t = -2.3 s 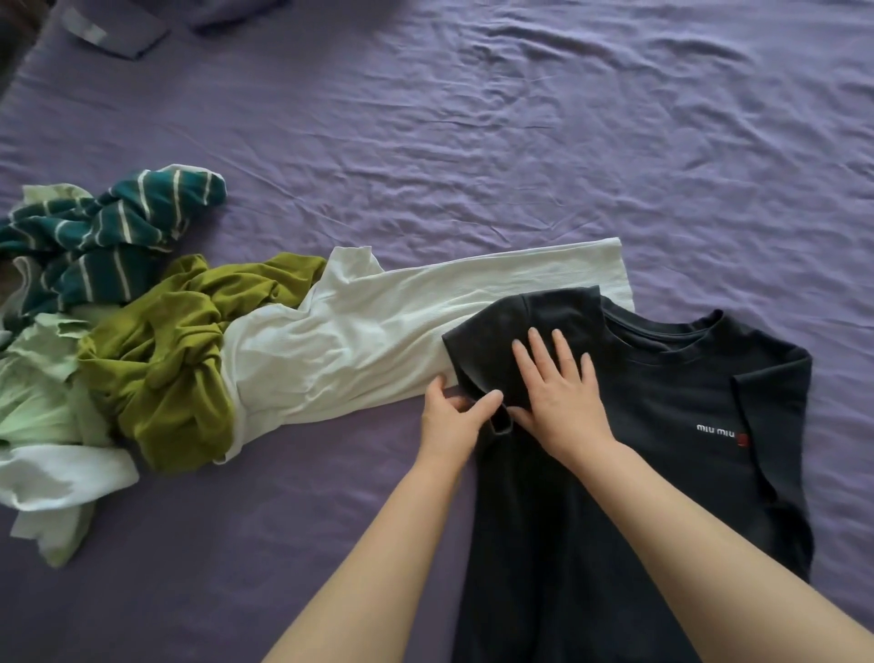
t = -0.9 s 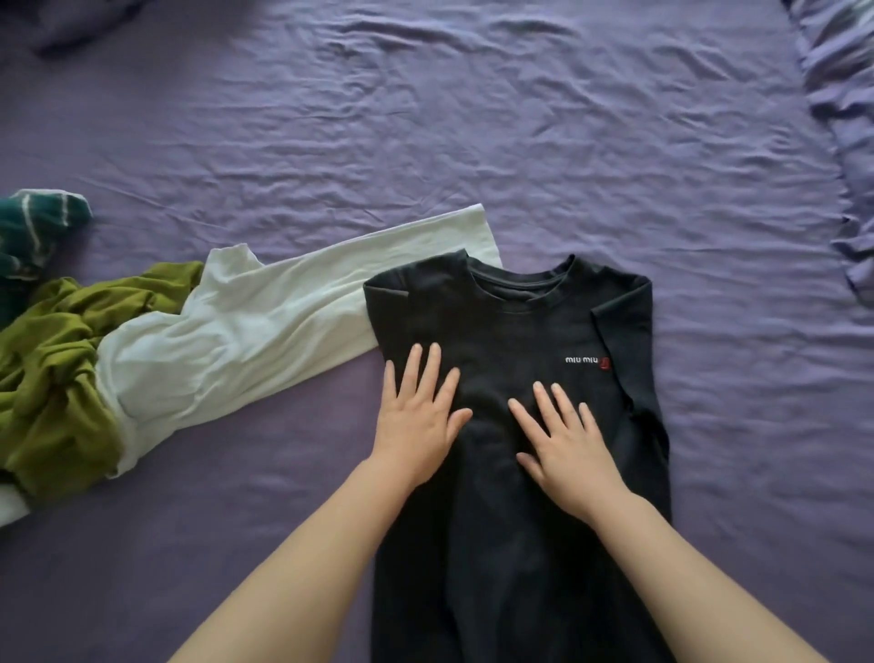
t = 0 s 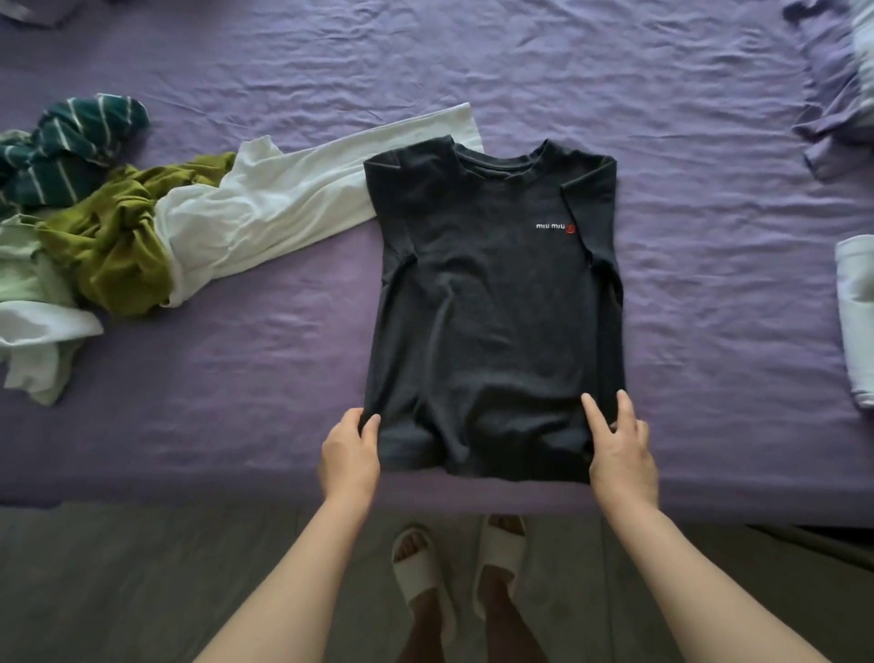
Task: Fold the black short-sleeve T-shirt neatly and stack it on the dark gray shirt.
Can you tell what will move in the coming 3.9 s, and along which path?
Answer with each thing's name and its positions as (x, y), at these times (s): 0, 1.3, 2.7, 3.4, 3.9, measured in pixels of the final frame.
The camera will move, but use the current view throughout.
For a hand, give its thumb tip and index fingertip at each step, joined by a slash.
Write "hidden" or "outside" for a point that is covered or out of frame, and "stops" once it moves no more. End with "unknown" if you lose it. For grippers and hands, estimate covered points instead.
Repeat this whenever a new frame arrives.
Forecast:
black short-sleeve T-shirt: (497, 312) (501, 312) (493, 241) (478, 231) (481, 221)
left hand: (369, 412)/(366, 417) (487, 456)/(487, 435) (436, 184)/(436, 175) (392, 193)/(393, 187) (366, 188)/(367, 185)
right hand: (612, 455)/(592, 389) (540, 477)/(530, 449) (541, 202)/(537, 178) (485, 202)/(486, 196) (496, 187)/(494, 179)

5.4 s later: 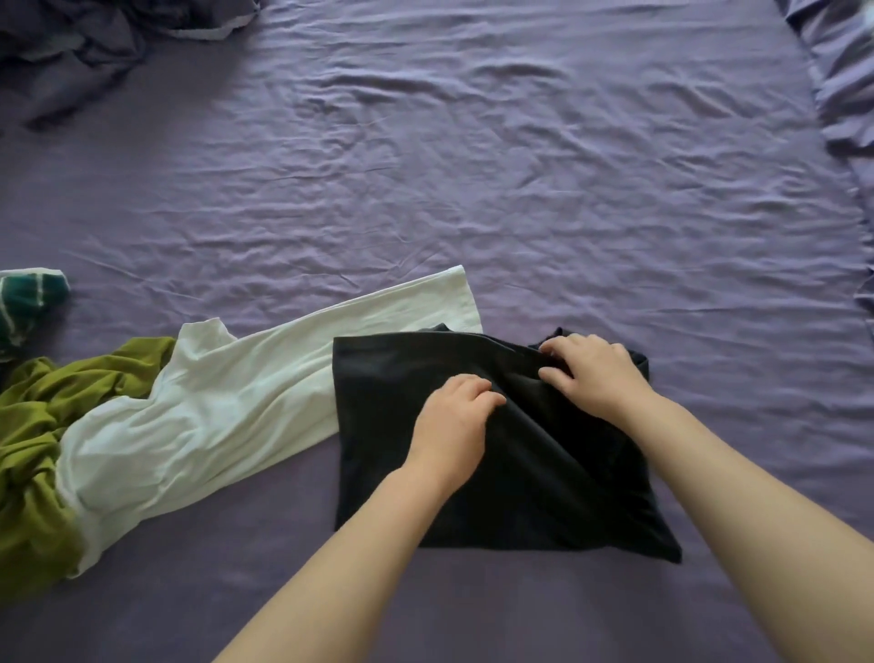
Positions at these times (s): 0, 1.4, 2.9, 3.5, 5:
black short-sleeve T-shirt: (498, 444) (509, 442) (421, 446) (410, 445) outside
left hand: (475, 413)/(496, 395) (583, 456)/(544, 377) (386, 411)/(386, 358) (374, 405)/(378, 419) outside
right hand: (539, 361)/(539, 342) (660, 364)/(668, 354) (512, 453)/(513, 415) (455, 449)/(460, 443) outside

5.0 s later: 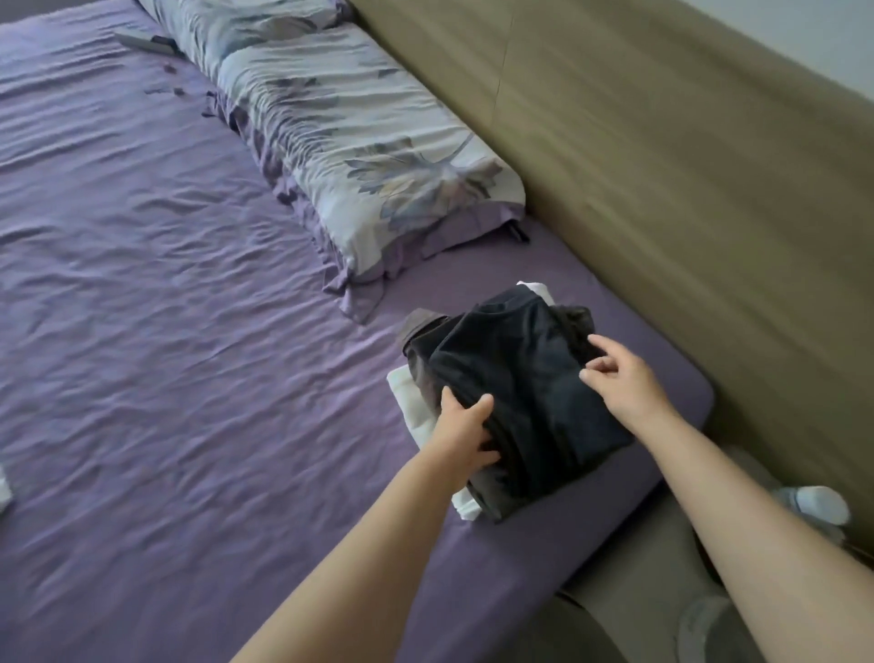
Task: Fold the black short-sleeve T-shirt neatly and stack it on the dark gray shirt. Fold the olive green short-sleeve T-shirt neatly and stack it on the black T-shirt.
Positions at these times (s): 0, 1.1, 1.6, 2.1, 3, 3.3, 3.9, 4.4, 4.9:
black short-sleeve T-shirt: (535, 390) (509, 400) stops
left hand: (495, 391)/(475, 380) (315, 512)/(304, 497) outside outside outside outside unknown
right hand: (580, 369)/(584, 336) (375, 475)/(383, 436) outside outside outside outside unknown

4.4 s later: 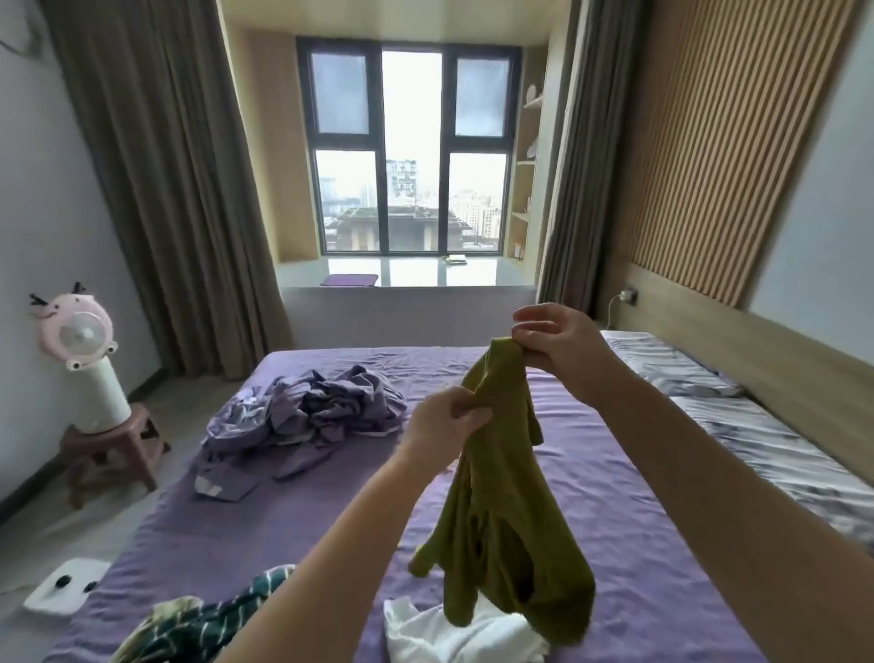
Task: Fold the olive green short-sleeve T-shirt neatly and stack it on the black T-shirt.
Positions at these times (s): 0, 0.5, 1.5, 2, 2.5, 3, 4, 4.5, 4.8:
olive green short-sleeve T-shirt: (508, 506) (673, 523) (714, 533) (643, 529) (711, 543) (720, 617) outside outside outside
left hand: (489, 412)/(478, 399) (610, 333)/(614, 336) (638, 333)/(630, 338) (516, 340)/(522, 335) (496, 341)/(502, 339) (479, 389)/(476, 443) (609, 521)/(595, 517) (603, 614)/(604, 624) outside
right hand: (512, 331)/(510, 318) (619, 399)/(632, 374) (642, 348)/(620, 346) (638, 388)/(640, 389) (697, 357)/(684, 382) (706, 406)/(693, 427) outside (832, 621)/outside outside

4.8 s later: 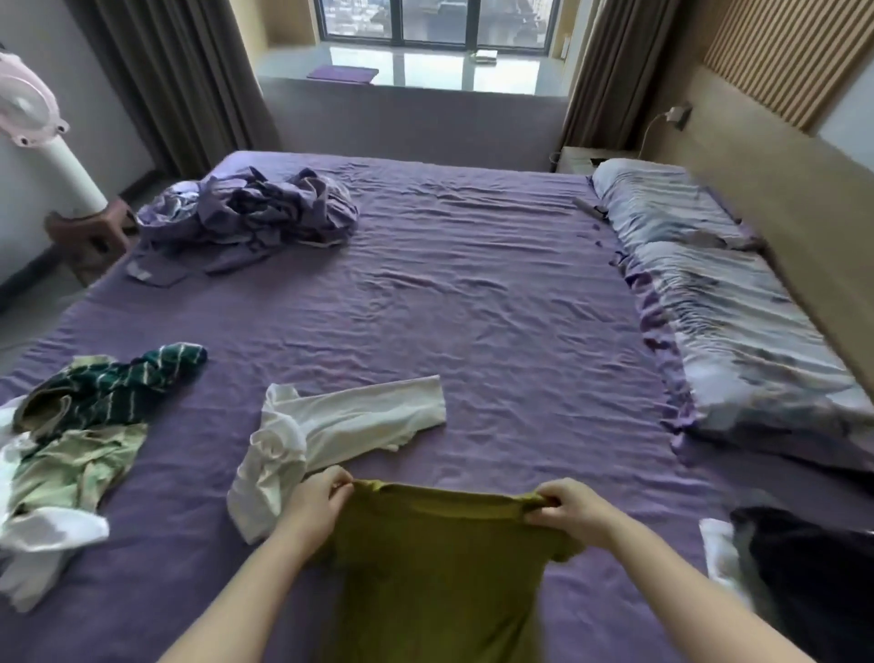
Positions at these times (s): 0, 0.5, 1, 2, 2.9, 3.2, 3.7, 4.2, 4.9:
olive green short-sleeve T-shirt: (440, 581) (444, 507) (439, 513) (415, 493) (415, 493) (415, 493) (401, 492) (384, 492) (403, 501)
white T-shirt: (328, 435) (328, 435) (328, 435) (330, 445) (232, 457) (229, 445) stops
left hand: (352, 489)/(356, 490) (370, 407)/(370, 410) (380, 428)/(375, 412) (284, 445)/(262, 413) (164, 441)/(150, 427) (292, 460)/(290, 452) (310, 444)/(304, 446) (275, 471)/(256, 475) (274, 470)/(261, 472)
right hand: (526, 516)/(539, 520) (515, 427)/(533, 440) (505, 458)/(515, 441) (318, 433)/(319, 420) (227, 419)/(223, 413) (348, 440)/(341, 433) (348, 431)/(346, 413) (356, 411)/(356, 407) (353, 434)/(353, 425)

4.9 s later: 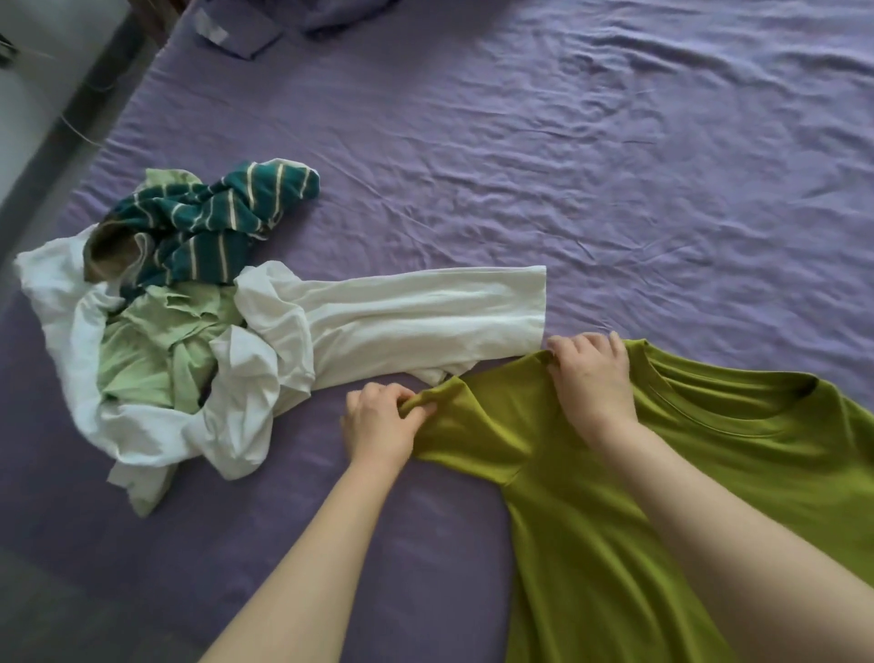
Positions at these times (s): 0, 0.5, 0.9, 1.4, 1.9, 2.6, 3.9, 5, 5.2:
olive green short-sleeve T-shirt: (676, 533) (699, 558) (693, 581) (730, 571) (724, 572) (799, 607) (764, 590) (782, 591) (796, 599)
left hand: (428, 398)/(406, 393) (497, 406)/(488, 362) (728, 510)/(769, 465) outside/(861, 502) (850, 488)/(871, 502) outside outside outside outside
right hand: (554, 360)/(551, 342) (659, 446)/(665, 402) (829, 519)/(835, 473) outside outside outside outside outside outside

